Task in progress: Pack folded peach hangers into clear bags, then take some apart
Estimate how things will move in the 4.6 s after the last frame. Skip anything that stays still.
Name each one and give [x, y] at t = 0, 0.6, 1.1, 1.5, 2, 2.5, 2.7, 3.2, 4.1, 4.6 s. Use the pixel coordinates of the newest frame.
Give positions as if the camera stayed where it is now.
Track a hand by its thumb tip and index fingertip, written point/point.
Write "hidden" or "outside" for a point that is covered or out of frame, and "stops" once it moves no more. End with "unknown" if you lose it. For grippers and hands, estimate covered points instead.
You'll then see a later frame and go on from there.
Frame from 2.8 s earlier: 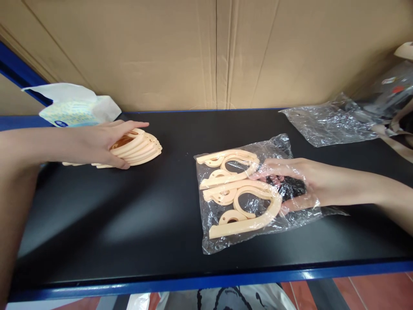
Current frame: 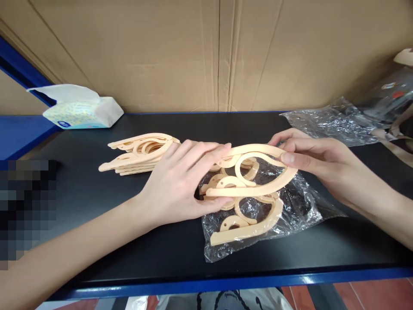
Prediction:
folded peach hanger: [253, 171] [251, 178] [251, 187] [285, 165] [316, 186] [300, 173] [305, 176] [304, 175] [290, 180] [286, 182]
left hand: [233, 191]/[230, 148] [232, 196]/[235, 156] [245, 209]/[246, 164] [226, 181]/[224, 147] [223, 178]/[224, 155] [224, 183]/[226, 157] [224, 184]/[227, 158] stops
right hand: [274, 158]/[283, 176] [263, 185]/[255, 160] [248, 219]/[245, 163] [276, 181]/[267, 148] [320, 203]/[291, 176] [297, 192]/[279, 159] [302, 189]/[284, 162] [300, 193]/[276, 160] [288, 202]/[262, 165] [284, 206]/[263, 169]

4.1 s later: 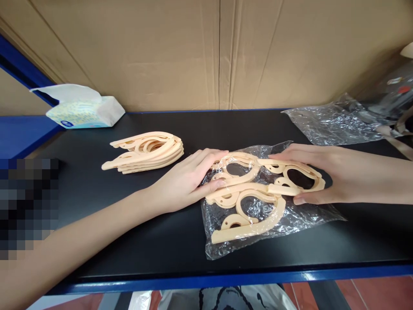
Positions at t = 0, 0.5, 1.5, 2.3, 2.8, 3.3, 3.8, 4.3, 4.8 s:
right hand: [290, 200]/[263, 162] [285, 204]/[264, 167] [282, 203]/[256, 163] [285, 202]/[258, 162] [282, 202]/[258, 162] stops

